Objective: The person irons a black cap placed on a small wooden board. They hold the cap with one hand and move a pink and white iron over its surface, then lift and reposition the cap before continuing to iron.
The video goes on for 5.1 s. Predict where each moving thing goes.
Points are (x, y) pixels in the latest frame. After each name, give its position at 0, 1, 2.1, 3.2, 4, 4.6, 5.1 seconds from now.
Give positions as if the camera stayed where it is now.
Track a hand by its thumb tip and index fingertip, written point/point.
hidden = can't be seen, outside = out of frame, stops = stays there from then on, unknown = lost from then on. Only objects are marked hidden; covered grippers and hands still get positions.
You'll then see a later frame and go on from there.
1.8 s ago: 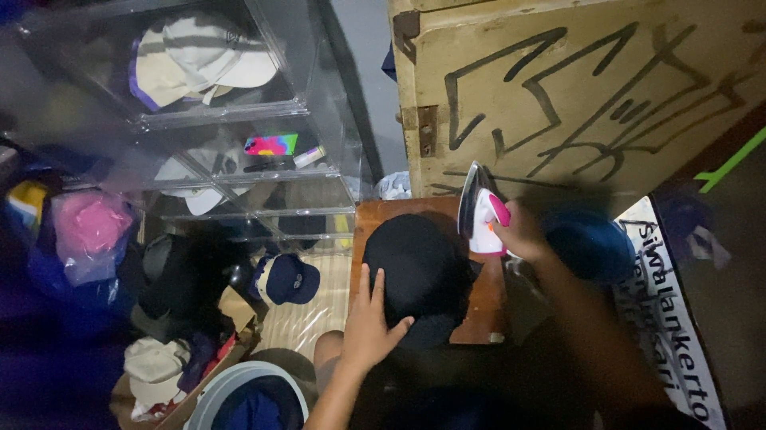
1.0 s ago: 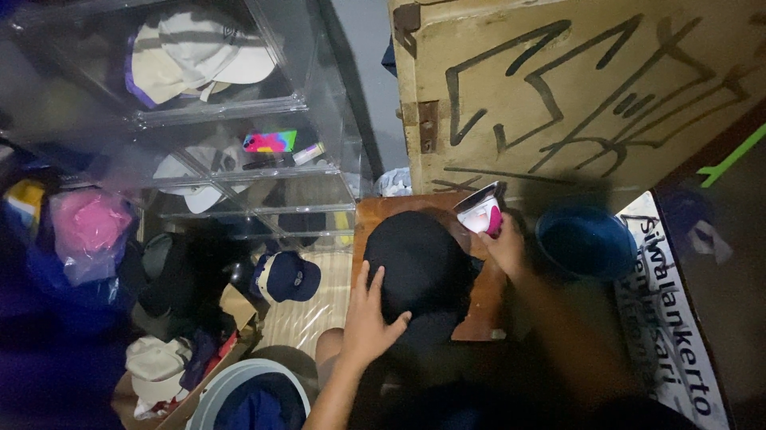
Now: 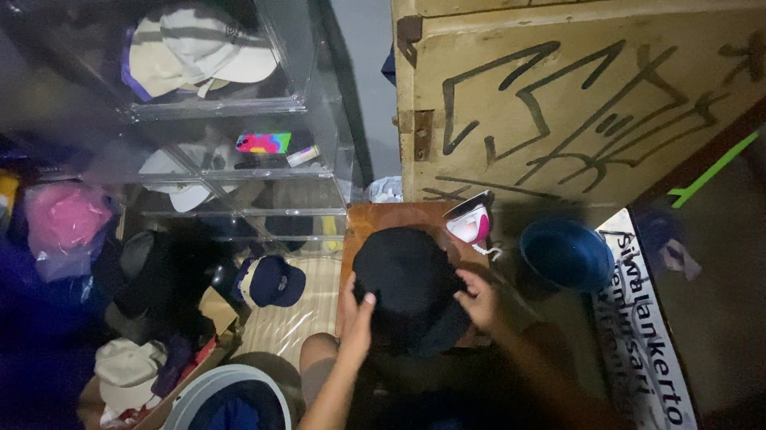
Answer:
black cap: (408, 288) (421, 297) stops
left hand: (368, 297)/(353, 276) (367, 276)/(364, 261) (353, 284)/(355, 291) (372, 295)/(366, 271) (403, 304)/(386, 267) (408, 305)/(386, 266) (402, 303)/(383, 267)
right hand: (457, 294)/(457, 272) (481, 296)/(482, 288) (488, 284)/(487, 282) (479, 279)/(483, 276) (475, 275)/(475, 267) (470, 281)/(469, 253) (454, 278)/(440, 258)

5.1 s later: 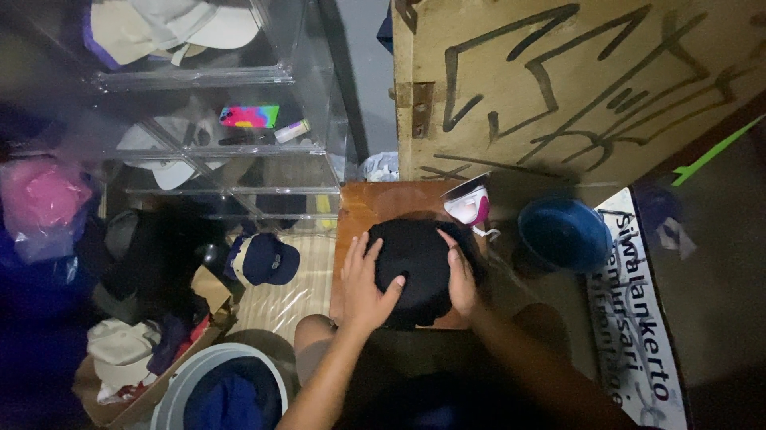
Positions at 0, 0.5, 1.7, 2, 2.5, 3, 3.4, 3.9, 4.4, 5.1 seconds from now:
left hand: (402, 276)/(382, 239) (393, 199)/(410, 206) (373, 203)/(368, 223) (345, 229)/(366, 227) (351, 235)/(369, 234) (358, 234)/(368, 243) (354, 269)/(356, 243) (402, 329)/(348, 272) (385, 318)/(354, 277) (366, 300)/(353, 263)
right hand: (455, 250)/(440, 230) (456, 252)/(453, 228) (461, 250)/(455, 230) (463, 291)/(467, 280) (429, 319)/(438, 330) (423, 321)/(427, 333) (426, 317)/(426, 332) (425, 336)/(412, 330) (427, 344)/(407, 327) (424, 340)/(422, 327)

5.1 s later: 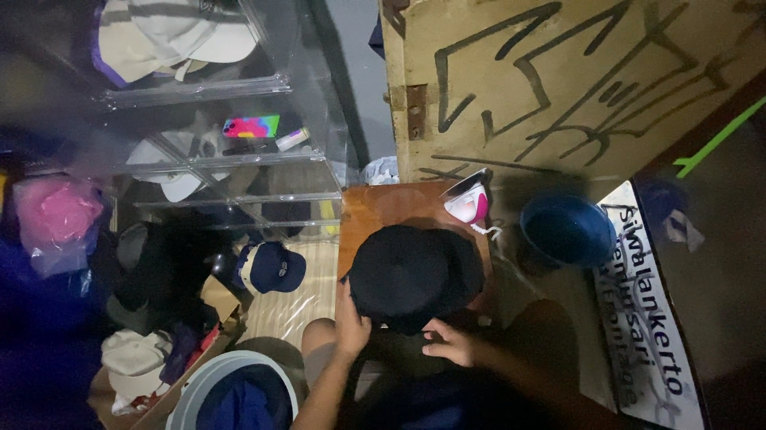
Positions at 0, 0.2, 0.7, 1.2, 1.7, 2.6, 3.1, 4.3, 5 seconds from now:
black cap: (414, 276) (412, 274) (413, 277) (415, 278) (416, 278) (415, 268) (414, 266) (414, 266) (407, 261)
pink and white iron: (467, 198) (467, 198) (467, 198) (467, 198) (467, 198) (467, 198) (465, 196) (513, 159) (421, 245)
left hand: (365, 311)/(351, 275) (358, 309)/(357, 289) (366, 300)/(359, 288) (362, 301)/(360, 288) (358, 300)/(363, 290) (353, 294)/(354, 288) (356, 295)/(354, 291) (355, 291)/(357, 289) (357, 288)/(360, 286)
right hand: (425, 350)/(423, 336) (428, 347)/(424, 334) (428, 349)/(425, 336) (429, 349)/(426, 335) (431, 350)/(428, 336) (481, 223)/(496, 216) (470, 206)/(483, 193) (529, 163)/(544, 141) (423, 213)/(432, 229)

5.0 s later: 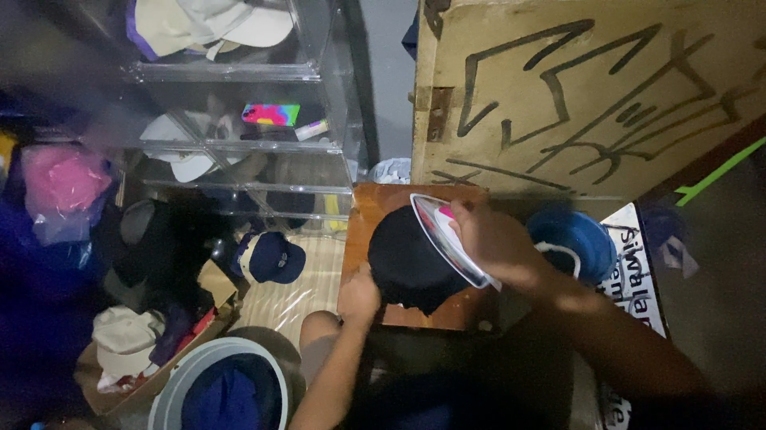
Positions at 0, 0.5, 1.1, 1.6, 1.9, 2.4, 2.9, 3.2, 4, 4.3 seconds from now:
pink and white iron: (450, 239) (446, 241) (449, 245) (441, 231) (460, 262) (440, 222) (461, 250) (437, 221) (434, 217) (461, 255)
right hand: (450, 209)/(456, 226) (449, 223)/(451, 222) (452, 223)/(454, 230) (441, 207)/(450, 203) (463, 239)/(469, 239) (442, 195)/(448, 198) (472, 232)/(476, 234) (444, 195)/(450, 202) (434, 189)/(443, 196) (469, 235)/(471, 246)

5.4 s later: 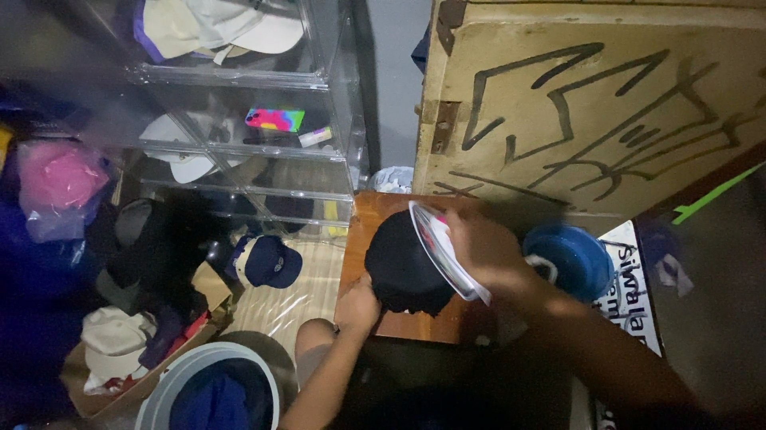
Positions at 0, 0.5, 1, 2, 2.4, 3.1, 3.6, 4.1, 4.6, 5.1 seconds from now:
pink and white iron: (444, 248) (443, 248) (430, 229) (431, 229) (447, 253) (413, 220) (409, 219) (406, 224) (402, 225) (399, 229)
right hand: (448, 218)/(450, 227) (448, 222)/(451, 226) (439, 196)/(442, 212) (439, 202)/(439, 200) (455, 230)/(456, 233) (396, 203)/(413, 197) (390, 207)/(406, 200) (387, 203)/(401, 203) (380, 205)/(394, 207) (376, 214)/(388, 209)

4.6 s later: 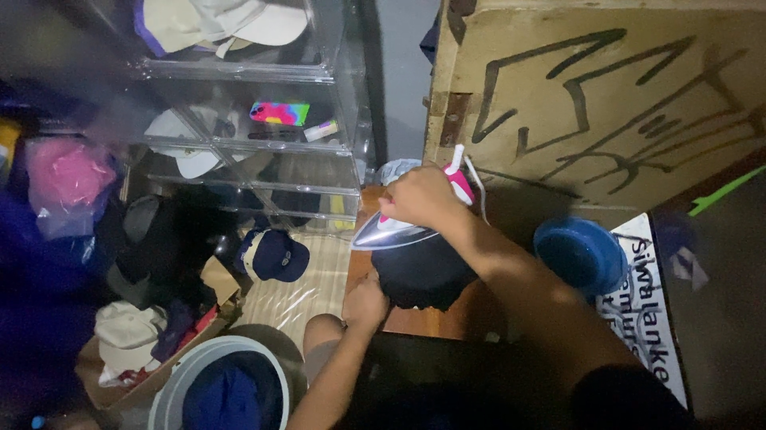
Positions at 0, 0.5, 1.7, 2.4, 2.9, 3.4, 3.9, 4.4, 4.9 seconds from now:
pink and white iron: (409, 219) (406, 222) (403, 220) (403, 220) (406, 215) (414, 209) (461, 233) (462, 238) (472, 279)
right hand: (386, 199)/(401, 200) (382, 208)/(394, 202) (381, 198)/(395, 198) (381, 199)/(395, 199) (384, 188)/(400, 192) (390, 178)/(413, 182) (462, 202)/(475, 200) (462, 208)/(474, 214) (478, 268)/(485, 270)

